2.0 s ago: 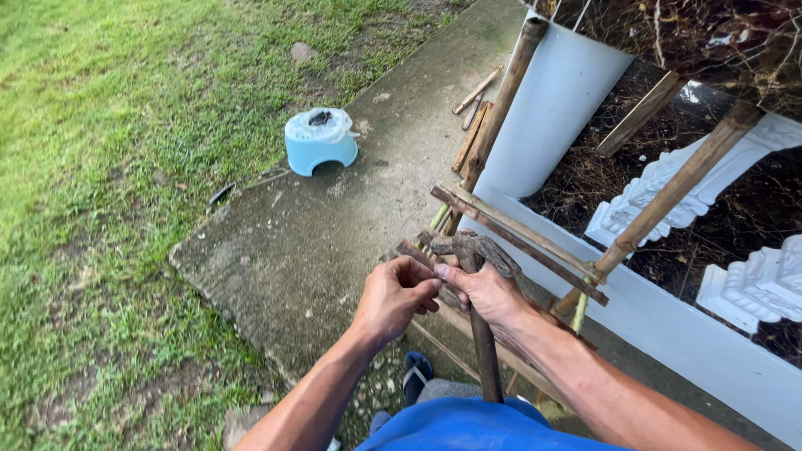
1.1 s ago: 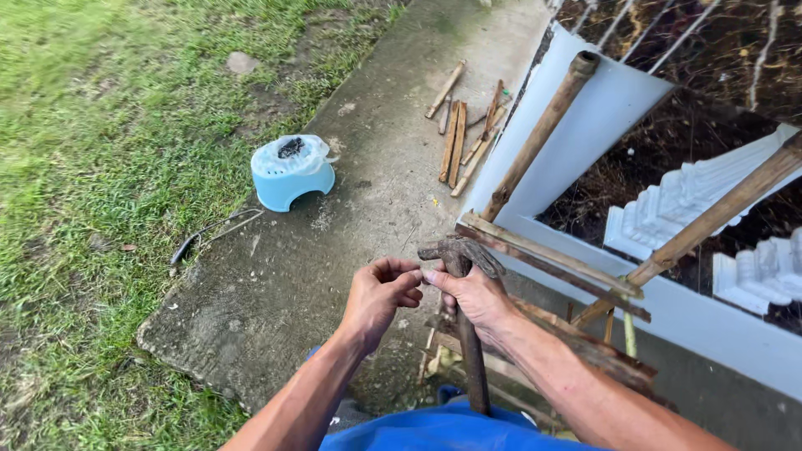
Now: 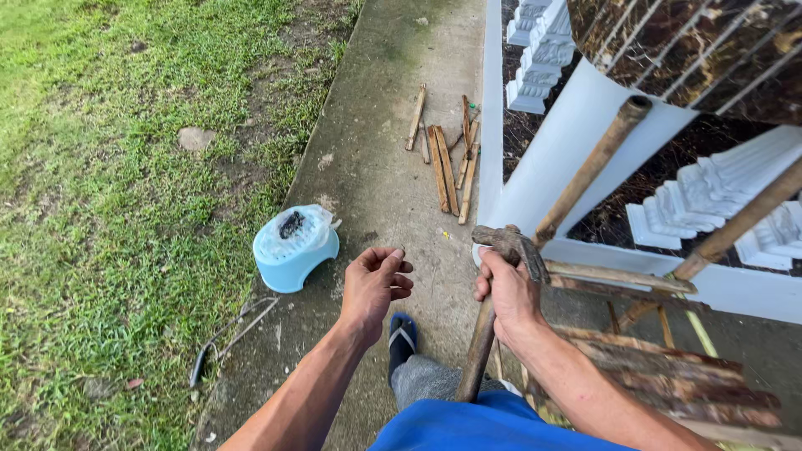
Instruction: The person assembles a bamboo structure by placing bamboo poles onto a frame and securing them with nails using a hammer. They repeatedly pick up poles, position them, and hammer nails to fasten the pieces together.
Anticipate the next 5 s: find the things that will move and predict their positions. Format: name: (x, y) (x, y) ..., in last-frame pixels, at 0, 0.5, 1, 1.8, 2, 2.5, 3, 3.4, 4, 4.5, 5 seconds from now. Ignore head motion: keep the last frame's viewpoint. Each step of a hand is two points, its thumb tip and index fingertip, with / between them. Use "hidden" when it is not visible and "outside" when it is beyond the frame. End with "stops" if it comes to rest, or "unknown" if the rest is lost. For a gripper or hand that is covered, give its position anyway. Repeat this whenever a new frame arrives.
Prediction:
claw hammer: (489, 304) (506, 217) (487, 155) (450, 71) (454, 55) (441, 25) outside (460, 9) (456, 45) (450, 94) (450, 170)
left hand: (398, 252)/(401, 257) (393, 181)/(396, 187) (375, 135)/(383, 138) (432, 50)/(439, 58) (444, 30)/(444, 45) (438, 9)/(443, 22) outside (482, 7)/(477, 18) (488, 39)/(490, 50) (492, 92)/(489, 97) (480, 167)/(478, 169)
right hand: (483, 252)/(486, 263) (492, 180)/(494, 182) (468, 125)/(473, 130) (436, 54)/(438, 50) (437, 32)/(441, 35) outside/(443, 4) outside outside/(464, 8) (480, 41)/(480, 46) (474, 97)/(470, 98) (466, 173)/(465, 174)

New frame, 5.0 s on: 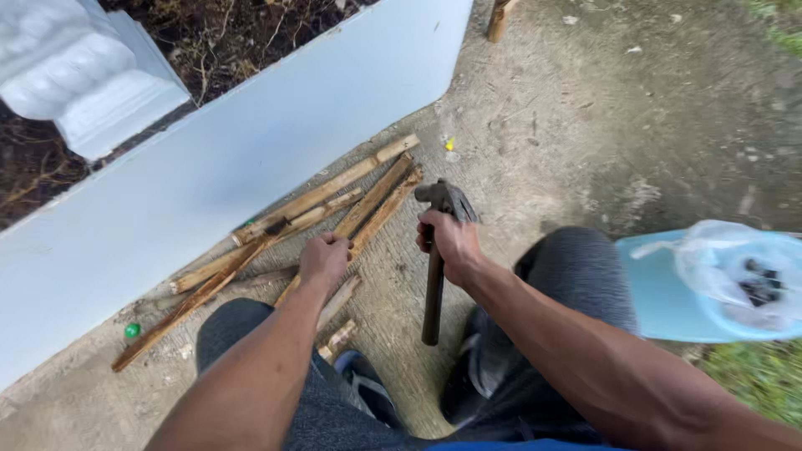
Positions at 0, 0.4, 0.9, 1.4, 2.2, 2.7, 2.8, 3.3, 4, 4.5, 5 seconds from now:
claw hammer: (437, 254) (420, 251) (416, 250) (429, 245) (475, 262) (614, 356) (636, 369) (624, 339) (485, 261) (482, 253) (458, 253)
split bamboo slat: (345, 228) (345, 228) (347, 236) (396, 219) (421, 204) (523, 263) (537, 281) (459, 245) (399, 220) (394, 246) (395, 244)
left hand: (345, 241)/(347, 247) (349, 244)/(331, 231) (353, 250)/(348, 247) (397, 254)/(394, 244) (441, 240)/(435, 246) (576, 294)/(576, 303) (598, 310)/(593, 318) (520, 254)/(520, 262) (429, 220)/(423, 225) (410, 251)/(405, 249) (416, 250)/(408, 252)
right hand: (423, 215)/(422, 221) (408, 223)/(406, 229) (401, 223)/(399, 228) (423, 207)/(422, 209) (473, 218)/(477, 218) (637, 315)/(634, 318) (665, 338)/(665, 343) (641, 298)/(650, 303) (465, 236)/(479, 235) (469, 231)/(486, 224) (457, 222)/(465, 225)

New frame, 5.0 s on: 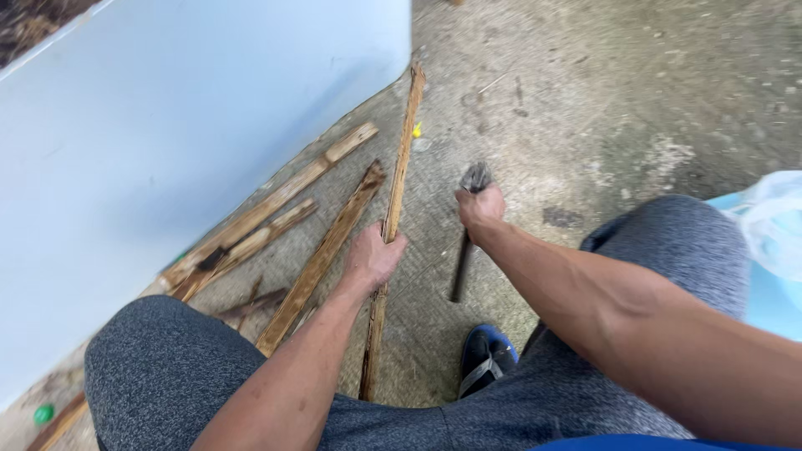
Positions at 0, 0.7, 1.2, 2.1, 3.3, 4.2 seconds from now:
claw hammer: (467, 233) (765, 336) (800, 356) hidden hidden hidden
split bamboo slat: (390, 236) (515, 243) (526, 254) outside hidden hidden
left hand: (403, 235)/(393, 239) (563, 232)/(543, 236) (573, 243)/(555, 245) unknown
right hand: (459, 192)/(471, 195) outside outside unknown

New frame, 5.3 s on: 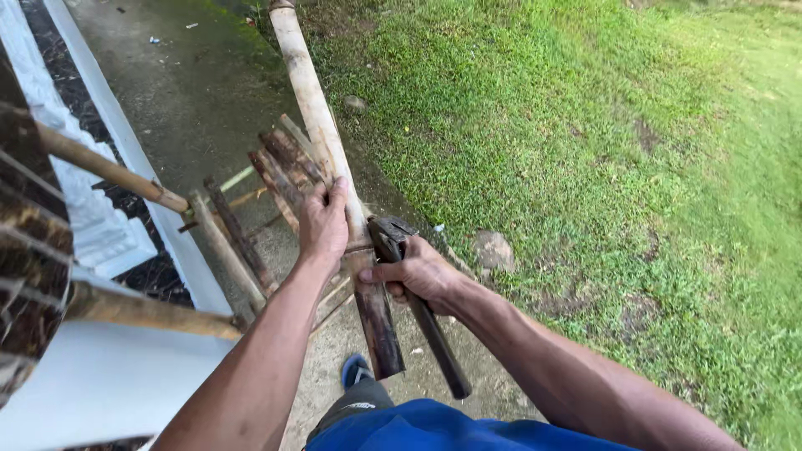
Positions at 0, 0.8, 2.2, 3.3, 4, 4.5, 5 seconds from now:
claw hammer: (415, 301) (403, 202) (370, 235) (358, 231) (305, 182) (333, 167) (338, 174)
split bamboo slat: (337, 188) (343, 132) (283, 230) (291, 243) stops
bamboo chair frame: (257, 213) (257, 213) (257, 213) (279, 231) (284, 241) stops
left hand: (339, 180)/(351, 192) (376, 205)/(379, 210) (313, 306)/(311, 316) (190, 312)/(179, 342) (183, 303)/(173, 338) (167, 302)/(157, 341) (175, 289)/(163, 331)
right hand: (363, 279)/(375, 275) (364, 187)/(370, 181) (339, 234)/(343, 229) (322, 232)/(324, 228) (259, 180)/(272, 176) (293, 176)/(300, 174) (301, 184)/(310, 182)

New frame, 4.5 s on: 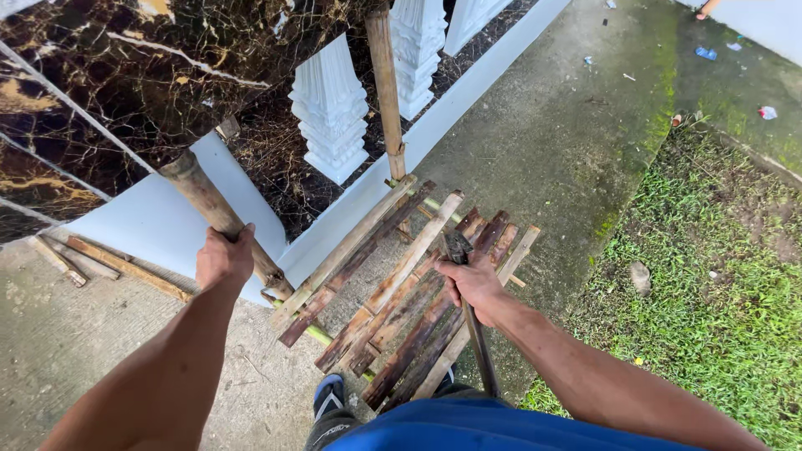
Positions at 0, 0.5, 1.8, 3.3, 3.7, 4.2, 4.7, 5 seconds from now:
claw hammer: (471, 307) (469, 315) (498, 318) outside (700, 442) (713, 427) (733, 413) (726, 372)
left hand: (253, 227)/(223, 238) (264, 227)/(230, 239) (371, 372)/(383, 357) (549, 423)/(543, 425) (599, 403)/(597, 394) (635, 390)/(627, 388) (596, 361)/(591, 365) (584, 321)/(579, 325)
right hand: (435, 266)/(441, 273) (434, 277)/(441, 286) (456, 302)/(460, 306) (571, 445)/(563, 411) (647, 414)/(640, 401) (657, 404)/(650, 384) (676, 364)/(694, 387) (672, 325)/(683, 334)

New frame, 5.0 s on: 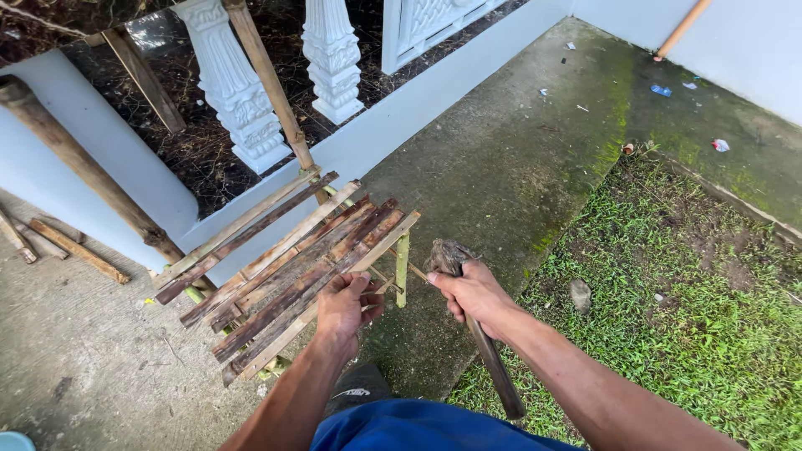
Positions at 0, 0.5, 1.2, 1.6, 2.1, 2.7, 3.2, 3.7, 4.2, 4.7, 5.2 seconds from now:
claw hammer: (472, 322) (443, 222) (457, 168) (429, 165) (384, 178) (381, 188) (379, 177) (422, 137) (472, 118) (490, 121) (481, 155)
split bamboo slat: (273, 253) (273, 253) (273, 253) (273, 253) (276, 250) (267, 256) (270, 246) (310, 206) (445, 239) (464, 231) (448, 255)
left hand: (365, 273)/(366, 279) (340, 205)/(339, 209) (344, 207)/(348, 215) (330, 222)/(333, 228) (321, 210)/(319, 215) (324, 200)/(322, 204) (324, 187)/(322, 192) (376, 139)/(373, 143) (454, 128)/(453, 131) (465, 134)/(462, 134) (447, 176)/(445, 178)
right hand: (430, 276)/(441, 286) (407, 188)/(414, 194) (416, 157)/(423, 158) (398, 158)/(398, 163) (352, 175)/(364, 178) (352, 189)/(358, 191) (354, 173)/(357, 171) (396, 132)/(399, 128) (448, 116)/(448, 113) (463, 117)/(466, 119) (461, 151)/(465, 152)

